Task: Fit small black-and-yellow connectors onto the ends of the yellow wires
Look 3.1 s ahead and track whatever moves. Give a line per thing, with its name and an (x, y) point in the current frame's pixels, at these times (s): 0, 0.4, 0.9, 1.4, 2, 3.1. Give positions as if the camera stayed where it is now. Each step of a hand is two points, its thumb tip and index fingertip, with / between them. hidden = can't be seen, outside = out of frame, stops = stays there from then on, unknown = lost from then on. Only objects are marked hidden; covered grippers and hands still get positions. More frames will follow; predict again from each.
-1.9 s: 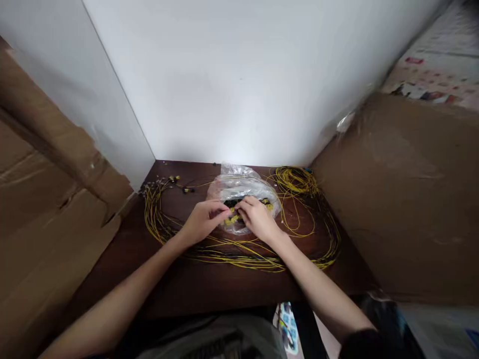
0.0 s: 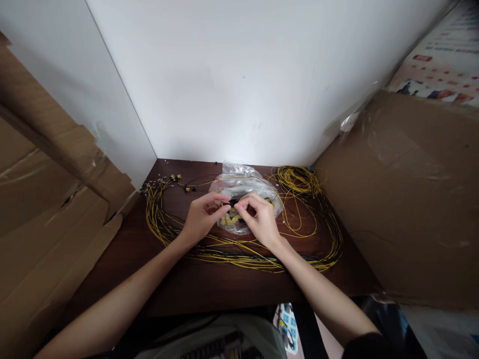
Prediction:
small black connector: (231, 203) (234, 205) (231, 204) (233, 206) (224, 198) (232, 207)
left hand: (230, 208)/(230, 202) (233, 212)/(235, 206) (230, 210)/(232, 204) (230, 211)/(235, 208) (224, 201)/(226, 197) (234, 213)/(237, 218)

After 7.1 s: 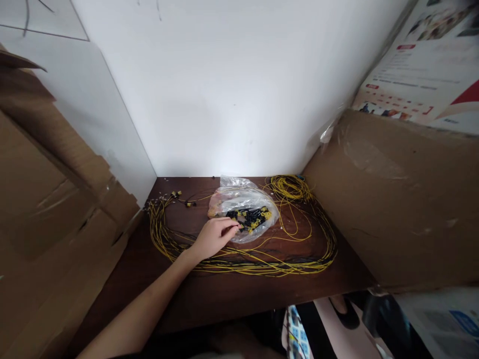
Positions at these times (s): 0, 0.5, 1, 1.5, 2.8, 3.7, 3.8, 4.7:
small black connector: (240, 227) (240, 227) (240, 226) (231, 215) (235, 215) stops
left hand: (239, 228)/(243, 228) (238, 228)/(242, 229) (239, 227)/(242, 230) (234, 219)/(233, 228) (236, 220)/(238, 221) stops

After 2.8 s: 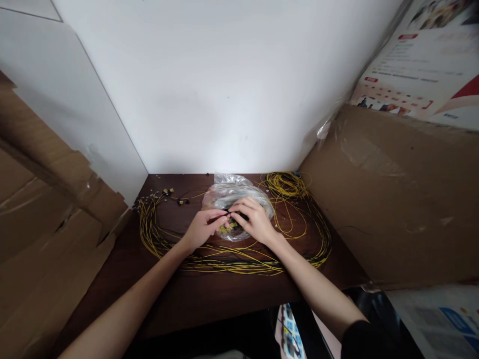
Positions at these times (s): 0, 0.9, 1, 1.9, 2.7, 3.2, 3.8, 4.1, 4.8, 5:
thin black wire: hidden hidden hidden hidden hidden hidden (231, 192) (230, 187) (224, 185) (225, 185)
left hand: (229, 219)/(231, 220) (230, 220)/(231, 222) (230, 220)/(230, 222) (228, 218)/(229, 221) (229, 219)/(231, 221) (230, 220)/(232, 222) (223, 213)/(221, 210) (224, 214)/(216, 213) (220, 211)/(220, 209) (222, 212)/(220, 210)
right hand: (233, 214)/(229, 212) (237, 207)/(235, 208) (235, 211)/(232, 212) (244, 204)/(239, 200) (239, 209)/(234, 209) (235, 213)/(231, 213) (234, 216)/(230, 212) (227, 221)/(225, 216) (233, 214)/(232, 216) (230, 218)/(228, 214)

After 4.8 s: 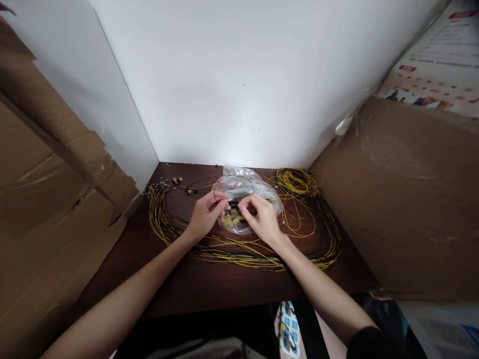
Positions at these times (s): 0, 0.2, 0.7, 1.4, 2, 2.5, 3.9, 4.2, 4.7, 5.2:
thin black wire: (234, 177) (235, 177) (232, 190) (225, 198) hidden hidden hidden hidden hidden hidden
left hand: (228, 202)/(228, 201) (230, 203)/(228, 201) (214, 189)/(215, 198) (186, 187)/(183, 188) (231, 211)/(230, 209) stops

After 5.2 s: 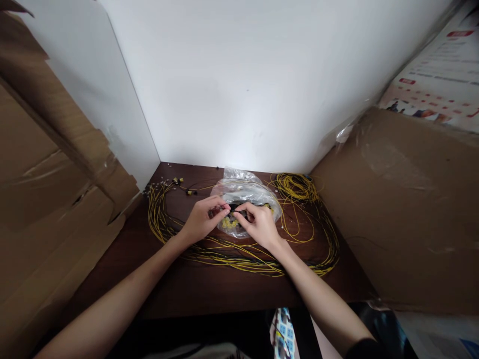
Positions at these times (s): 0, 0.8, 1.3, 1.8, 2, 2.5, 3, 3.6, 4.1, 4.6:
small black connector: (231, 209) (230, 204) (222, 201) (232, 209) (233, 211) (223, 202) (231, 208) (231, 210) (222, 200) (212, 190)
thin black wire: hidden (221, 192) (215, 203) (217, 209) (217, 211) (210, 211) (220, 208) (219, 209) (216, 203) (220, 198)
left hand: (229, 211)/(231, 211) (225, 204)/(227, 204) (218, 195)/(217, 196) (229, 211)/(231, 207) (230, 212)/(233, 213) (214, 196)/(215, 195) (230, 209)/(229, 211) (229, 211)/(230, 212) (220, 196)/(219, 197) (213, 190)/(210, 191)

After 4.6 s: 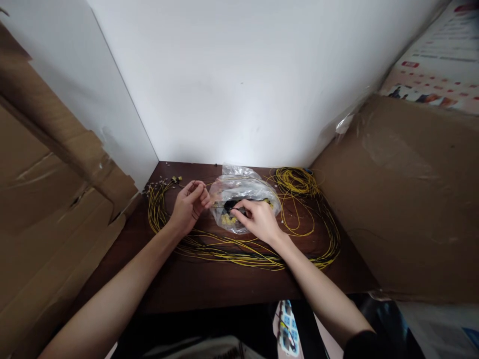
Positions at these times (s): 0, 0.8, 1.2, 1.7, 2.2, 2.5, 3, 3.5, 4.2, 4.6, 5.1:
small black connector: (209, 187) (223, 197) (213, 190) (205, 185) (214, 190) (223, 197) (219, 194) (223, 197) stops
thin black wire: (217, 195) (229, 201) (225, 197) (223, 189) (229, 192) (234, 198) (208, 191) stops
long yellow wire: hidden (253, 239) (253, 239) (258, 237) (260, 235) (265, 233) (272, 232) (270, 227) (259, 231) (241, 236) (221, 238)
left hand: (209, 188)/(207, 189) (219, 196)/(221, 197) (209, 188)/(211, 190) (201, 183)/(202, 186) (210, 190)/(211, 191) (218, 194)/(219, 196) (214, 192)/(215, 195) (220, 195)/(221, 199) (220, 195)/(221, 200) (216, 193)/(216, 198) (219, 195)/(220, 199)
right hand: (234, 212)/(235, 210) (239, 208)/(236, 206) (245, 207)/(239, 206) (256, 195)/(250, 196) (254, 195)/(248, 195) (253, 196)/(249, 195) (291, 177)/(288, 183) (307, 178)/(307, 177) (272, 204)/(258, 206) (246, 237)/(241, 235) (220, 240)/(224, 242)

